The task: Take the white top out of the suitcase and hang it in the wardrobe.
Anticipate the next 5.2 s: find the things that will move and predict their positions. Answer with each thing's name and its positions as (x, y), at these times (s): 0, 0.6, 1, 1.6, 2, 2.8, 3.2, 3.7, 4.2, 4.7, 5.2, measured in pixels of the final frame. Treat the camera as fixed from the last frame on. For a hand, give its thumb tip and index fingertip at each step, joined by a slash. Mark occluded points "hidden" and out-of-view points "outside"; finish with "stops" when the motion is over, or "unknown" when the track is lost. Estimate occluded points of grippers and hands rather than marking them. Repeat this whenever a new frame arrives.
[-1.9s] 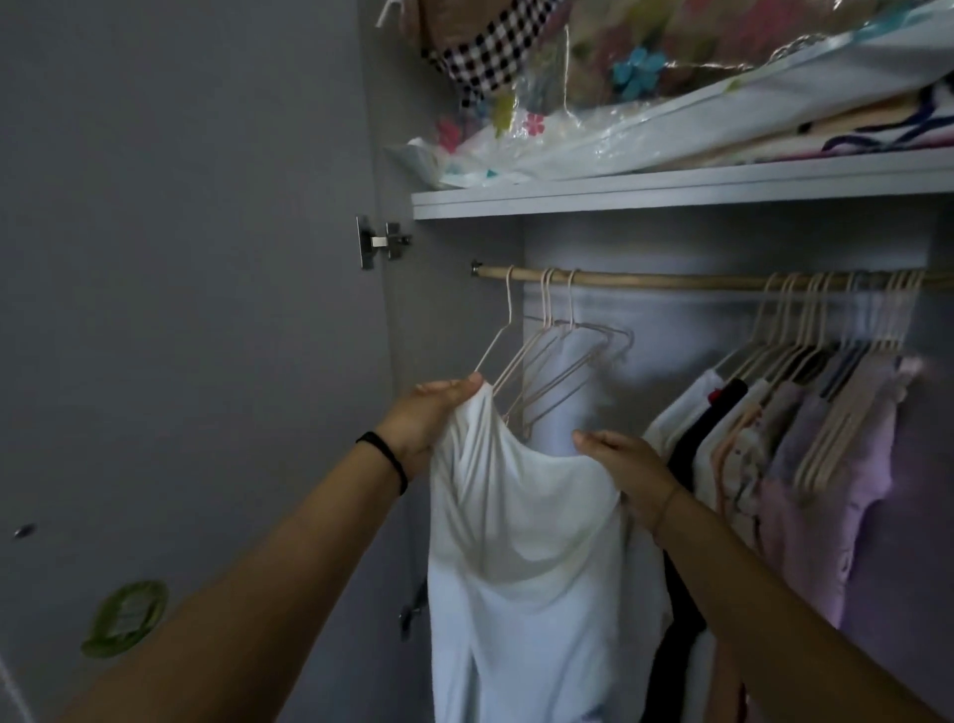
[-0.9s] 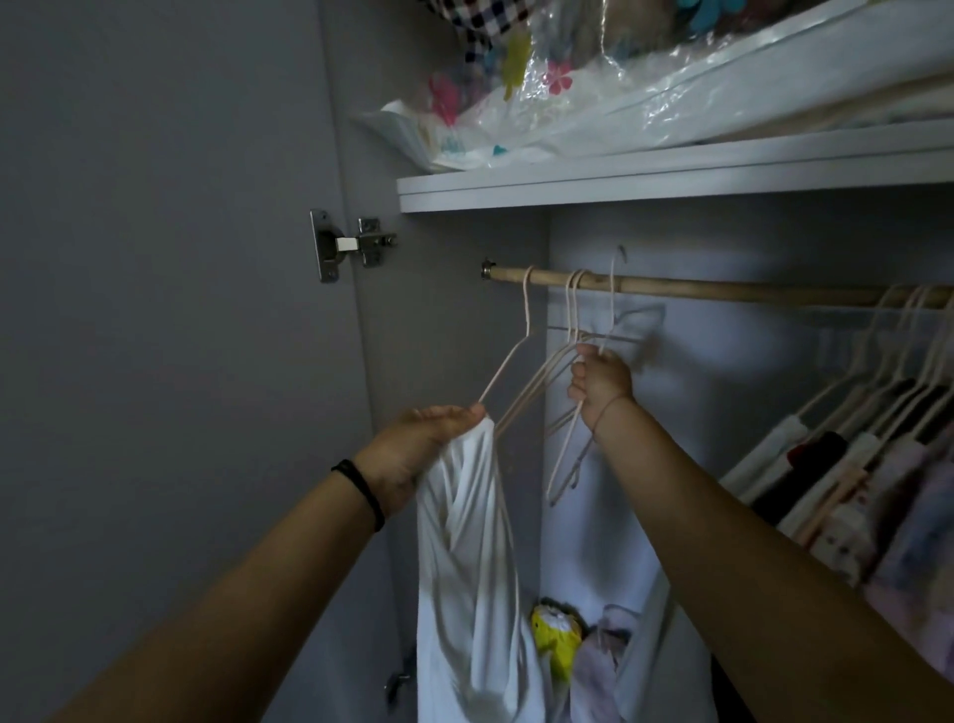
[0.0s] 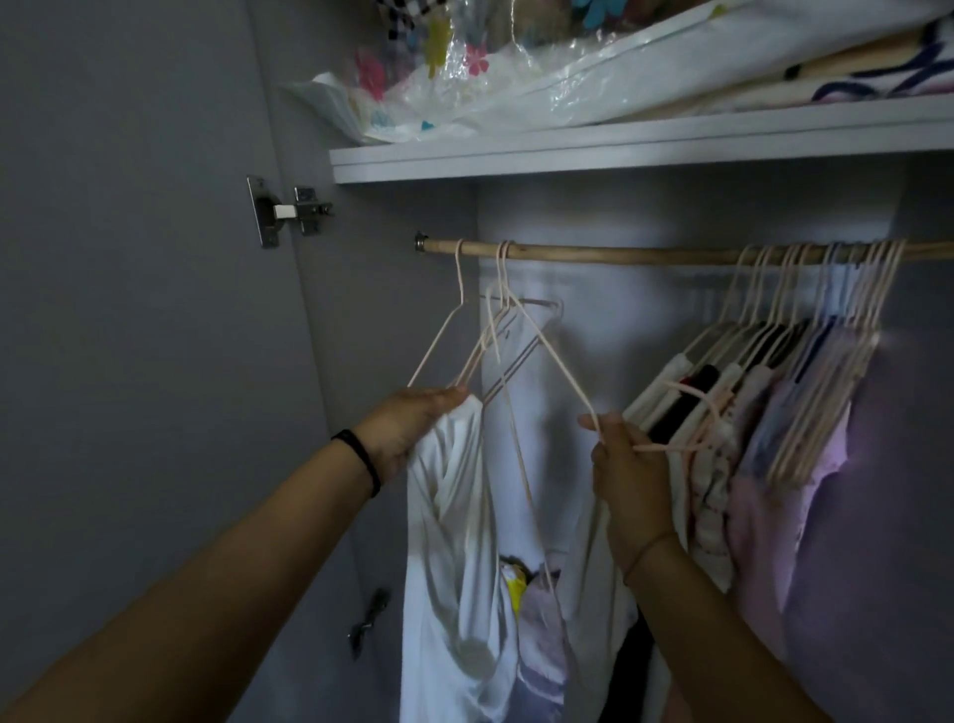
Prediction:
white top: (455, 566) (465, 601) (460, 617) (521, 645) (536, 637) (514, 599) (525, 628) (491, 677) (474, 675) (551, 689) (577, 645)
pale pink hanger: (555, 435) (552, 433) (511, 509) (548, 494) (532, 459) (515, 440) (517, 468) (501, 520) (488, 546) (503, 549) (566, 524)
left hand: (467, 389)/(471, 400) (453, 358)/(462, 366) (357, 359)/(362, 374) (385, 414)/(370, 434) (413, 430)/(387, 471) (384, 424)/(397, 431) (388, 454)/(402, 459) (377, 534)/(387, 537) (362, 562)/(373, 567) (396, 531)/(394, 527) (640, 598)/(649, 595)
right hand: (611, 414)/(580, 418) (614, 437)/(591, 443) (557, 498)/(541, 519) (531, 459)/(530, 488) (501, 409)/(505, 437) (677, 474)/(665, 470) (658, 483)/(663, 496) (649, 497)/(635, 506) (614, 543)/(604, 527) (647, 582)/(652, 629) (620, 633)/(645, 631)

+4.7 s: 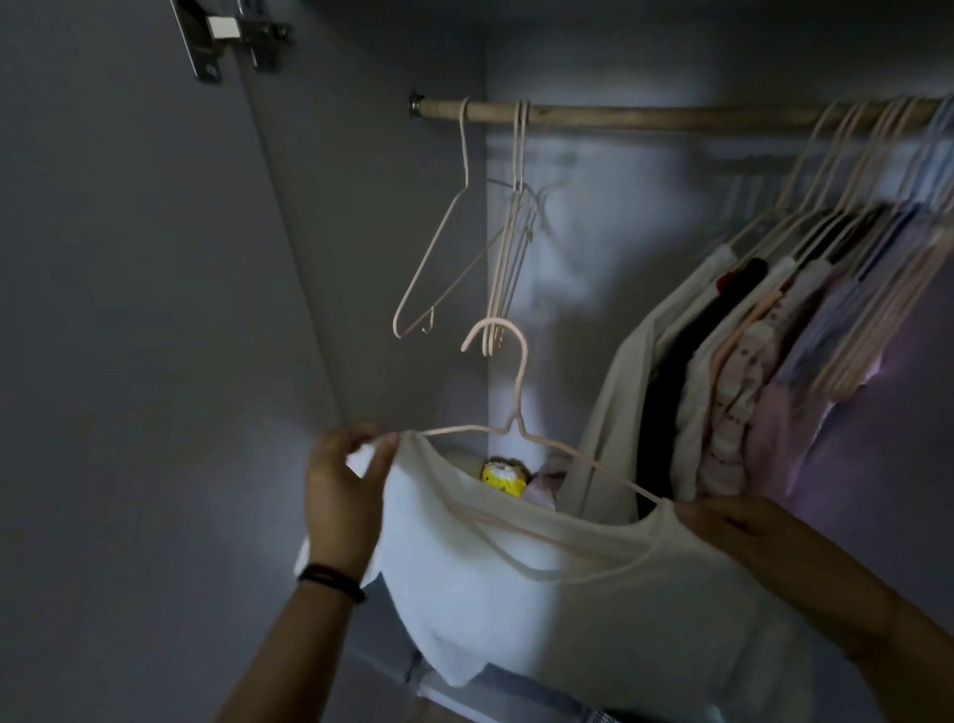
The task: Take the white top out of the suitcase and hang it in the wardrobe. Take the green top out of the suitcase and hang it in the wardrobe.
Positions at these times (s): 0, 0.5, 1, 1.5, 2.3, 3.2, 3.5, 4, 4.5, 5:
white top: (559, 604) (585, 564) (579, 500) (593, 399) (602, 400) (594, 388) (695, 420) (603, 677) stops
pale pink hanger: (510, 462) (584, 434) (596, 278) (695, 181) (779, 183) (773, 199) (808, 208) (827, 250) hidden hidden
left hand: (393, 439)/(390, 435) (657, 512)/(668, 510) (612, 340)/(630, 335) (664, 236)/(681, 241) (681, 226)/(705, 237) (704, 251)/(721, 262) (742, 276)/(754, 275) (597, 415)/(600, 417) outside unknown
right hand: (669, 499)/(666, 541) (635, 548)/(658, 544) (604, 402)/(605, 431) (637, 277)/(625, 305) (611, 280)/(643, 236) (624, 306)/(670, 267) (759, 304)/(751, 288) (668, 422)/(677, 378) outside outside

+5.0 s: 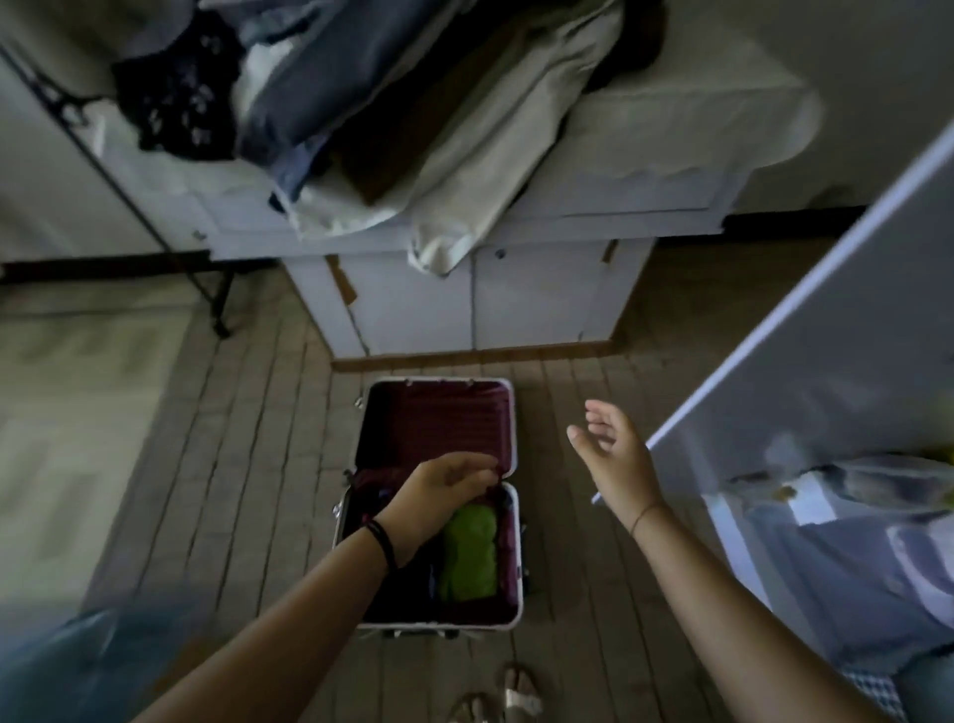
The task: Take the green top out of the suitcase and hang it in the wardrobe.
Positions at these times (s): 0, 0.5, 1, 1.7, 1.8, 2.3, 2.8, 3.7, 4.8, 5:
green T-shirt with lettering: (470, 552) (470, 552) (467, 547) (451, 527) (441, 514) (409, 500) (410, 442) (546, 572) outside outside
left hand: (491, 478)/(499, 466) (399, 572)/(402, 569) (451, 545)/(445, 546) (450, 516)/(450, 517) (443, 504)/(443, 505) (433, 472)/(436, 467) (344, 449)/(357, 415) (484, 243)/(485, 265) outside outside
right hand: (570, 431)/(581, 406) (443, 519)/(454, 505) (472, 548)/(491, 536) (462, 519)/(468, 517) (464, 505)/(490, 503) (413, 427)/(425, 395) (454, 264)/(450, 261) outside/(914, 393) outside outside

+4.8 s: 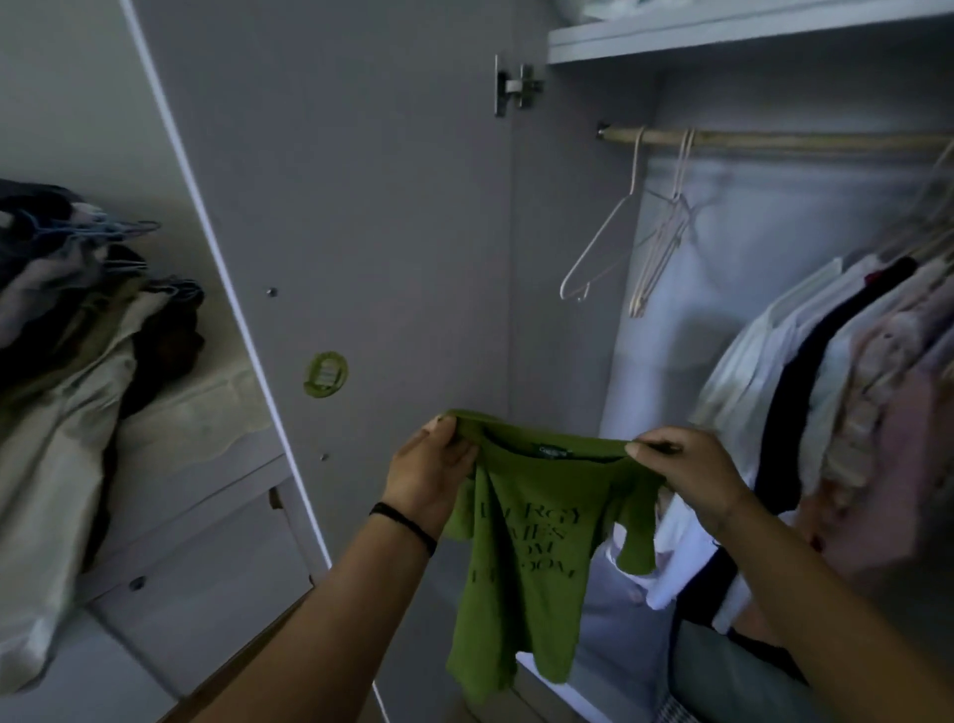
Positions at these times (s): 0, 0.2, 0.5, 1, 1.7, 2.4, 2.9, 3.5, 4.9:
green T-shirt with lettering: (534, 544) (554, 487) (578, 452) (592, 348) (626, 330) (592, 375) (621, 415) (656, 437) (705, 477)
pale pink hanger: (663, 250) (663, 250) (663, 250) (663, 250) (676, 238) (698, 303) (746, 280) (854, 205) (743, 337)
left hand: (454, 422)/(465, 419) (488, 378)/(517, 388) (525, 318)/(548, 330) (612, 257)/(622, 268) (613, 247)/(621, 264) (613, 287)/(626, 298) (646, 291)/(652, 309) (694, 297)/(692, 314) (638, 298)/(612, 336)
right hand: (626, 450)/(628, 452) (633, 410)/(647, 414) (664, 362)/(659, 367) (685, 218)/(683, 231) (677, 203)/(672, 207) (711, 301)/(710, 311) (829, 262)/(794, 272) outside/(921, 233) (709, 315)/(712, 322)

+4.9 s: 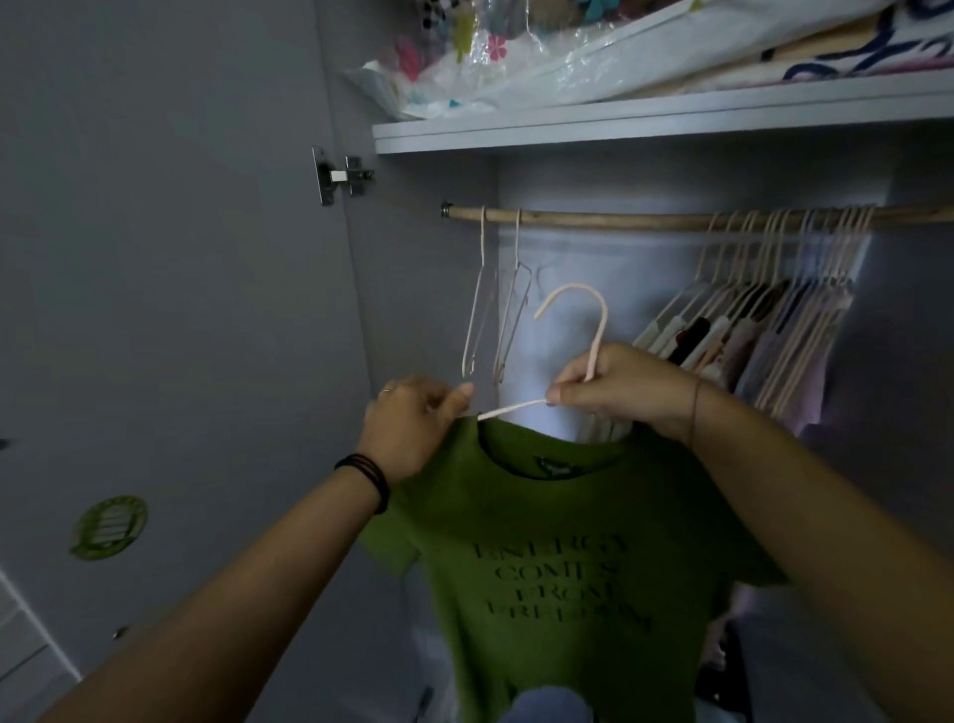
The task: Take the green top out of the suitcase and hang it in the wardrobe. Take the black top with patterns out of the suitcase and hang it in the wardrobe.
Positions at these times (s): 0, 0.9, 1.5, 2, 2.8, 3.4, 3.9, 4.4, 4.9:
green T-shirt with lettering: (563, 566) (496, 530) (545, 589) (595, 530) (574, 390) (599, 393) (581, 390) stops
pale pink hanger: (574, 417) (499, 376) (527, 465) (579, 360) (605, 287) (657, 301) (658, 296) (658, 296) hidden
left hand: (479, 383)/(463, 421) (383, 388)/(392, 388) (479, 435)/(473, 442) (615, 410)/(621, 420) (609, 290)/(619, 296) (651, 299)/(660, 306) (574, 338)/(585, 334) (415, 533)/(420, 515) outside
right hand: (545, 395)/(549, 402) (658, 418)/(657, 419) (638, 511)/(619, 533) (597, 424)/(573, 439) (583, 325)/(573, 337) (611, 338)/(622, 309) (596, 343)/(599, 330) (438, 491)/(448, 463) outside

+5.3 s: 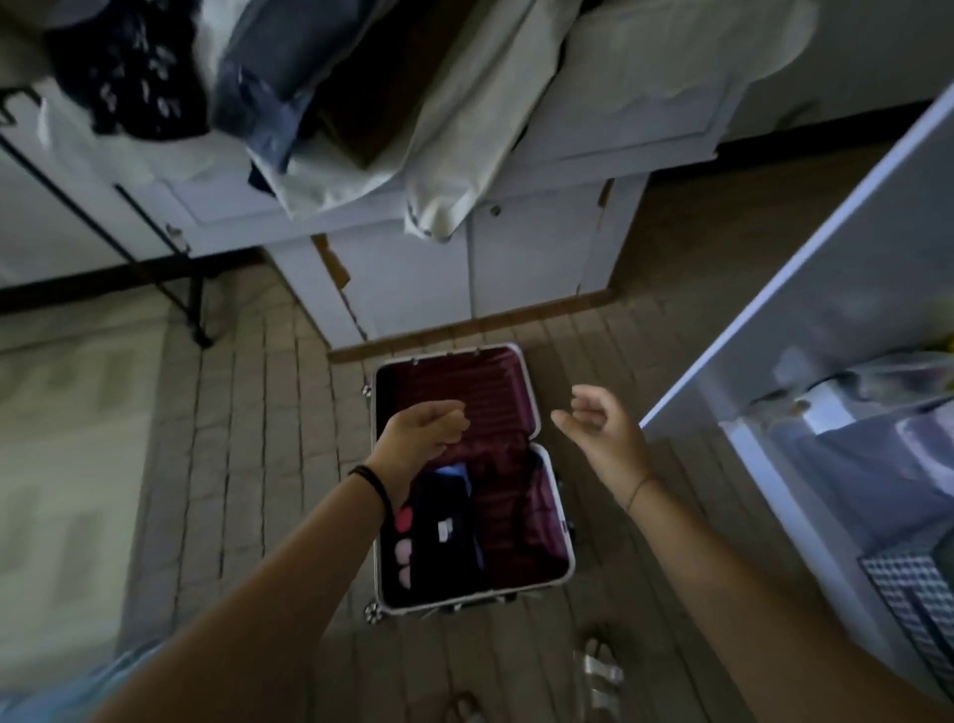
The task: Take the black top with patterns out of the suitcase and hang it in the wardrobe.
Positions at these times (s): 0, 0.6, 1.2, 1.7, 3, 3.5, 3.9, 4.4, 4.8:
black top with pink patterns: (435, 534) (435, 534) (435, 530) (427, 517) (621, 374) outside outside outside outside
left hand: (461, 414)/(464, 406) (416, 543)/(410, 542) (426, 534)/(403, 530) (416, 523)/(397, 524) (541, 259)/(571, 209) (867, 357)/(782, 214) outside outside outside
right hand: (553, 414)/(566, 393) (459, 526)/(472, 506) (439, 523)/(450, 512) (434, 507)/(434, 500) (788, 184)/outside outside unknown

